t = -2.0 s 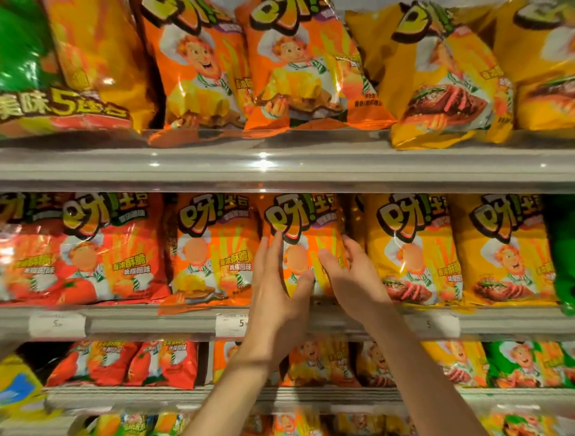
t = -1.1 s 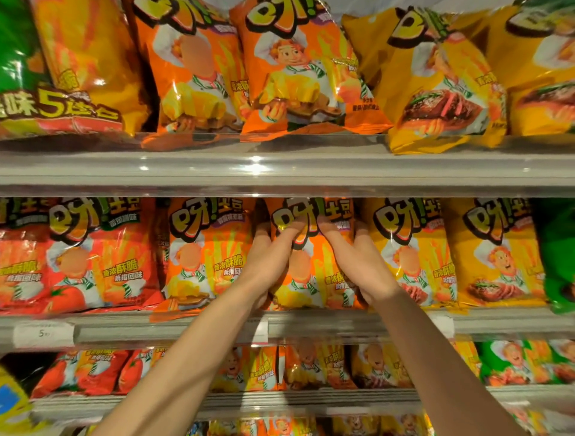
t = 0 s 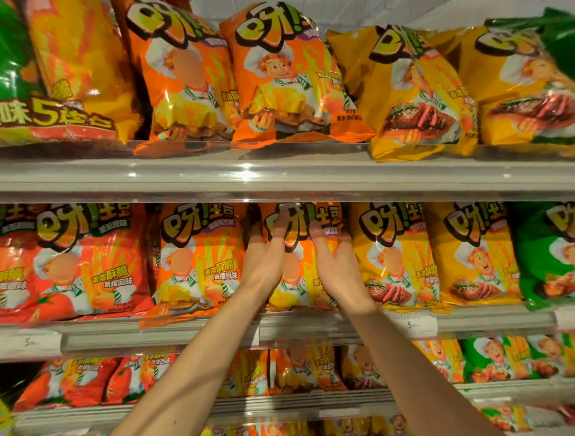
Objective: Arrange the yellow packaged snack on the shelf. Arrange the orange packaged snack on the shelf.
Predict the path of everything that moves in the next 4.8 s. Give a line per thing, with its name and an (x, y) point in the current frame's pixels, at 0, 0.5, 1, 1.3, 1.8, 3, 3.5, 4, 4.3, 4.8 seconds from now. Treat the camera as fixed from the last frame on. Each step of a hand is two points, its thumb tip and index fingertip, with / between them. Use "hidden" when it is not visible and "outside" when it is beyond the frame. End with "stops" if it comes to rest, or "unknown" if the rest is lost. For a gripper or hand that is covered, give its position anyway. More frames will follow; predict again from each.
orange snack bag: (199, 261) (199, 261) (199, 261) (199, 261) (199, 261) (199, 261) (199, 261) (198, 259) (214, 259) (216, 261)
left hand: (281, 211)/(265, 213) (286, 233)/(253, 213) (321, 255)/(287, 214) (314, 253)/(282, 217) (288, 243)/(277, 215) (159, 341)/(163, 334) (153, 310)/(161, 298) (170, 254)/(157, 230) (188, 237)/(164, 219) (183, 230)/(169, 219)
right hand: (315, 222)/(332, 226) (318, 231)/(337, 220) (361, 258)/(376, 228) (362, 255)/(379, 229) (328, 248)/(333, 223) (286, 355)/(275, 359) (269, 326)/(260, 332) (204, 249)/(244, 235) (214, 242)/(254, 227) (232, 225)/(261, 220)

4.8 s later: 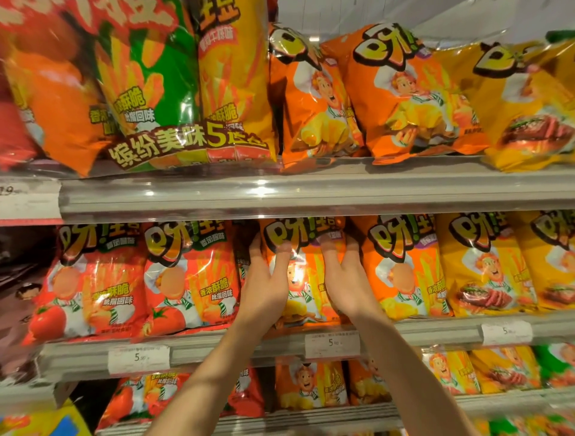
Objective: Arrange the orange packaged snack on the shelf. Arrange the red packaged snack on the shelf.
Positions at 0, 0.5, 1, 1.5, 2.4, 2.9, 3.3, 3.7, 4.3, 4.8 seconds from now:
orange snack bag: (304, 271) (302, 273) (300, 272) (301, 271) (320, 269) (315, 267) stops
left hand: (285, 242)/(255, 230) (279, 225)/(265, 223) (276, 237)/(252, 222) (289, 247)/(268, 220) (330, 264)/(293, 222) (296, 285)/(272, 250) (250, 341)/(245, 320) (182, 352)/(184, 329) (85, 375)/(93, 359) (162, 285)/(136, 252)
right hand: (329, 236)/(343, 229) (326, 225)/(334, 228) (327, 237)/(341, 220) (324, 262)/(322, 245) (374, 261)/(391, 234) (375, 284)/(388, 261) (345, 347)/(343, 342) (294, 358)/(295, 350) (232, 376)/(231, 368) (211, 284)/(231, 266)

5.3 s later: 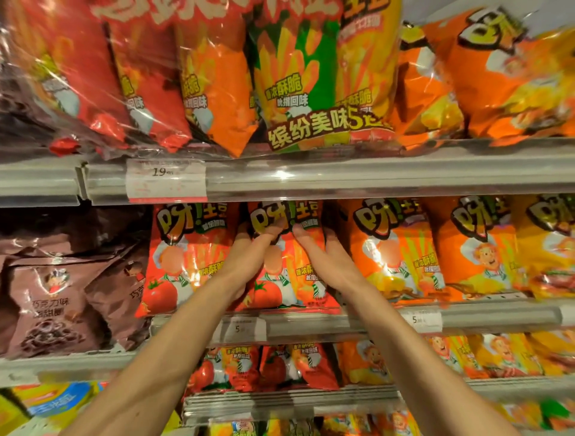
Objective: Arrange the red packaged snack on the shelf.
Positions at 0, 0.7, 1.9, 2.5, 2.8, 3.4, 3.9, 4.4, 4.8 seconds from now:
red tomato snack bag: (287, 256) (297, 254) (300, 255) (307, 253) stops
left hand: (282, 221)/(260, 223) (278, 208)/(265, 212) (292, 240)/(277, 204) (333, 253)/(319, 219) (314, 248)/(296, 217) (260, 343)/(262, 325) (210, 338)/(217, 329) (164, 276)/(142, 243) (181, 234)/(166, 224)
right hand: (293, 225)/(312, 225) (313, 228)/(336, 229) (334, 237)/(339, 224) (362, 242)/(376, 215) (371, 246)/(386, 225) (362, 347)/(355, 341) (315, 347)/(311, 344) (209, 270)/(234, 251) (182, 240)/(243, 227)

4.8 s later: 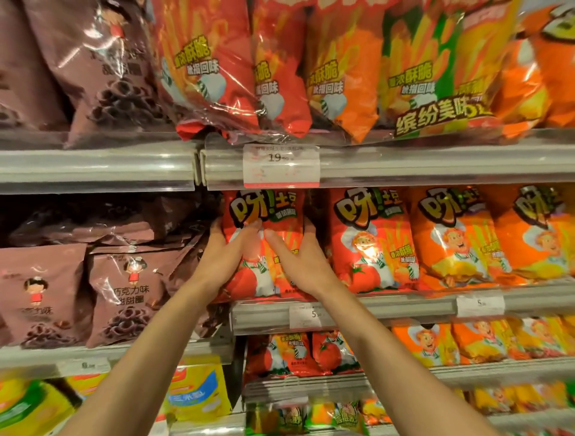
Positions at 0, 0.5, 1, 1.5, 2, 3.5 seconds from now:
red tomato snack bag: (263, 245) (280, 244) (279, 245) (281, 245) (283, 245) (291, 247)
left hand: (260, 222)/(229, 213) (277, 223)/(251, 213) (258, 199)/(247, 198) (272, 231)/(248, 200) (299, 243)/(288, 216) (311, 243)/(288, 222)
right hand: (267, 228)/(306, 216) (289, 228)/(321, 219) (303, 207)/(319, 204) (300, 229)/(308, 202) (346, 235)/(361, 214) (372, 243)/(391, 217)

